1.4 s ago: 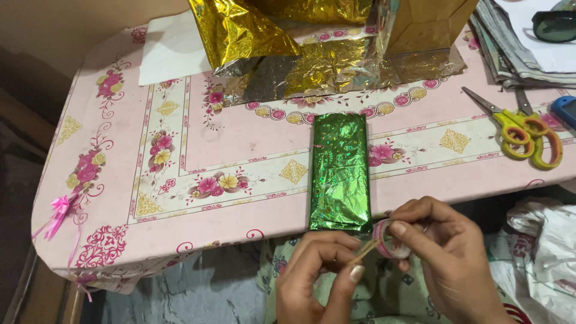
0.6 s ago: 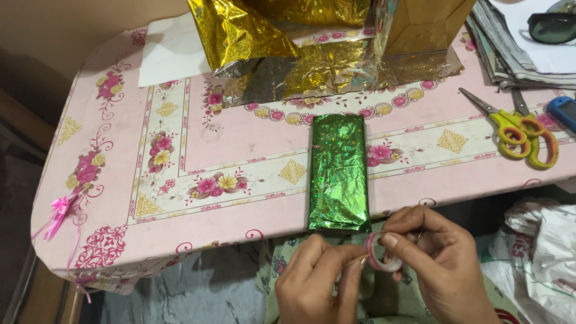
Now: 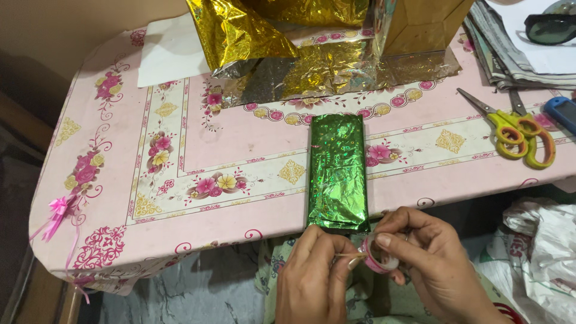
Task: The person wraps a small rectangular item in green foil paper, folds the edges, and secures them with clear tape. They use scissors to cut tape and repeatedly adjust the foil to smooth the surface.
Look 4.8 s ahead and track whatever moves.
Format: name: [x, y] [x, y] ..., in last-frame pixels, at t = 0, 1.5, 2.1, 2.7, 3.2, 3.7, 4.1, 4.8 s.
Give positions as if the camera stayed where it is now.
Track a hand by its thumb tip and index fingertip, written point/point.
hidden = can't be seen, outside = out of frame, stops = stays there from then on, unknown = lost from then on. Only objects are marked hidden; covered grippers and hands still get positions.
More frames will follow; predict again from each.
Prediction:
small pink-cored clear tape roll: [380, 254] [382, 249] [376, 251] [361, 261] [371, 270] [372, 279] [379, 289] [382, 300]
left hand: [350, 257]/[347, 254] [351, 267]/[347, 258] [341, 257]/[340, 253] [341, 254]/[313, 237] [344, 260]/[319, 232] [335, 253]/[315, 233] [297, 242]/[298, 237] [343, 269]/[342, 261]
right hand: [388, 239]/[384, 235] [394, 238]/[394, 234] [392, 237]/[369, 221] [370, 279]/[361, 259] [373, 260]/[361, 250] [367, 269]/[358, 271] [373, 277]/[364, 282] [381, 289]/[368, 291]

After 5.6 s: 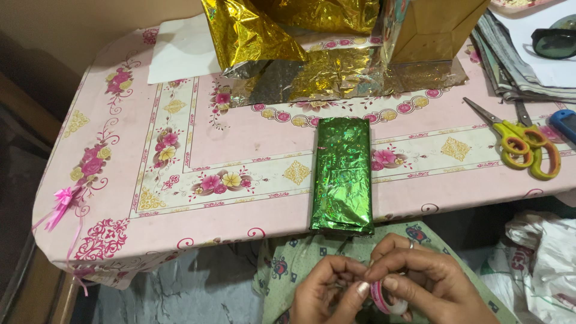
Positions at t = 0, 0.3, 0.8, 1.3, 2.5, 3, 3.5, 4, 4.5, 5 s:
small pink-cored clear tape roll: [388, 296] [389, 293] [387, 299] [388, 299] [336, 299] outside [361, 316] [360, 299] [372, 301] [396, 284]
small yellow-handled scissors: [505, 133] [505, 133] [505, 133] [505, 133] [506, 129] [513, 121] [493, 205] outside [447, 322] outside
left hand: [364, 285]/[363, 269] [365, 289]/[365, 271] [370, 279]/[362, 277] [375, 286]/[366, 283] [333, 286]/[324, 283] outside outside/[351, 306] [368, 313]/[355, 294] [375, 312]/[368, 293] [399, 295]/[390, 280]
right hand: [388, 285]/[377, 279] [388, 285]/[378, 278] [388, 286]/[381, 274] [387, 290]/[380, 275] [516, 139]/[528, 129] [523, 135]/[525, 132] unknown

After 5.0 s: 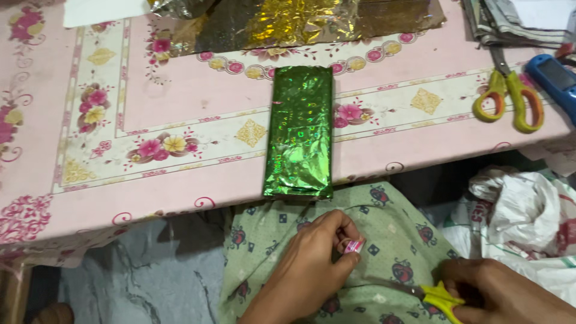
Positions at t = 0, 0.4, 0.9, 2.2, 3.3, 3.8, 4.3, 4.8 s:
small pink-cored clear tape roll: [353, 247] [375, 241] [379, 241] hidden [400, 260] [389, 252] stops
small yellow-handled scissors: [434, 297] [445, 263] [423, 191] [428, 182] [472, 192] [464, 275] [457, 270] [454, 266]
left hand: [355, 257]/[347, 243] [374, 255]/[369, 237] [378, 253]/[375, 234] [395, 217]/[389, 196] [404, 240]/[412, 232] [395, 241]/[400, 225] [396, 246]/[402, 228] [400, 251]/[408, 231]
right hand: [458, 311]/[455, 295] [451, 292]/[445, 277] [408, 219]/[417, 185] [416, 207]/[421, 173] [446, 215]/[448, 190] [472, 310]/[462, 288] [465, 306]/[459, 293] [456, 300]/[465, 292]

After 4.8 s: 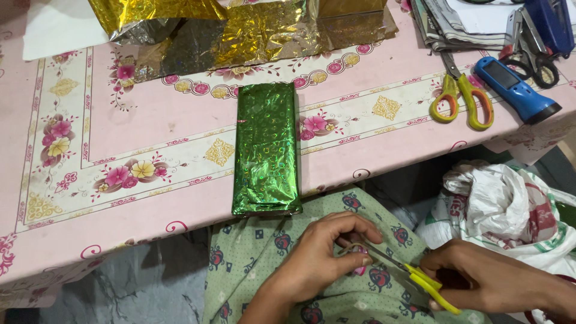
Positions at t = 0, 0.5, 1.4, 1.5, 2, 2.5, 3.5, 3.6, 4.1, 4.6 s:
small pink-cored clear tape roll: [358, 261] [361, 261] [365, 261] [364, 260] [357, 274] [350, 289] [341, 145] [327, 146] stops
small yellow-handled scissors: [417, 275] [416, 274] [469, 177] [463, 143] [396, 106] [387, 105] stops
left hand: [370, 263]/[376, 241] [369, 264]/[377, 242] [369, 273]/[373, 234] [367, 267]/[371, 234] [354, 268]/[364, 242] [350, 289]/[346, 243] [312, 254]/[314, 223] [314, 255]/[315, 225] [312, 268]/[320, 244] [290, 279]/[312, 256]
right hand: [430, 306]/[439, 296] [429, 298]/[441, 290] [472, 199]/[480, 187] [466, 168]/[478, 164] [411, 129]/[411, 126] [369, 295]/[356, 263] [356, 143]/[353, 128] [341, 163]/[333, 153] [320, 220]/[311, 216] [324, 239]/[319, 238]

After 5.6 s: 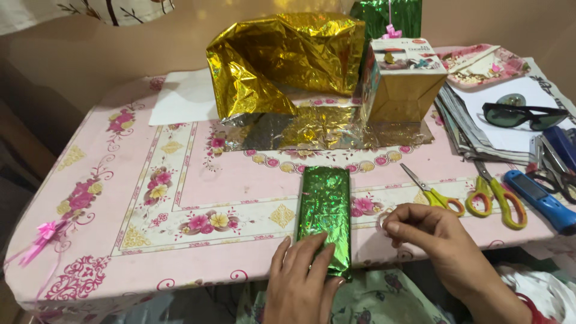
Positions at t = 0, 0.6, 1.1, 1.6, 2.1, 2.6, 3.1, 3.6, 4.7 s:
left hand: [338, 283]/[329, 248] [337, 288]/[288, 237] [337, 294]/[316, 250] [335, 264]/[320, 221] [326, 266]/[305, 223] [356, 297]/[347, 244] [353, 296]/[344, 246] [352, 297]/[345, 247] [350, 291]/[341, 249]
right hand: [393, 228]/[388, 233] [396, 234]/[386, 234] [391, 235]/[381, 228] [380, 236]/[371, 231] [346, 197]/[344, 199] [347, 203]/[346, 206] [331, 216]/[336, 218] [328, 215]/[340, 216] [326, 220]/[337, 198]

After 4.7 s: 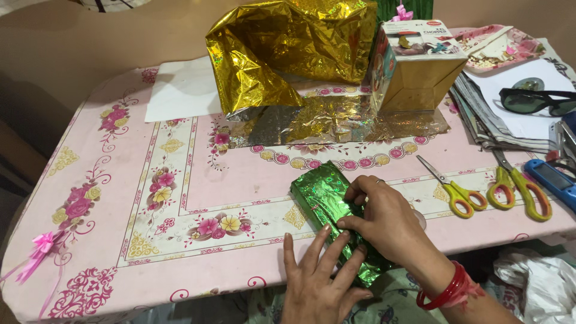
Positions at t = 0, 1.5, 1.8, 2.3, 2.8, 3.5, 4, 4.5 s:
left hand: [370, 297]/[359, 253] [358, 319]/[287, 259] [344, 313]/[301, 264] [302, 294]/[302, 268] [310, 301]/[306, 287] [337, 297]/[342, 284] [365, 305]/[369, 290] [346, 298]/[343, 295]
right hand: [342, 223]/[351, 197] [386, 239]/[377, 226] [380, 254]/[373, 239] [365, 301]/[375, 274] [372, 299]/[374, 287] [381, 294]/[383, 279] [391, 292]/[371, 270] [389, 289]/[383, 266]

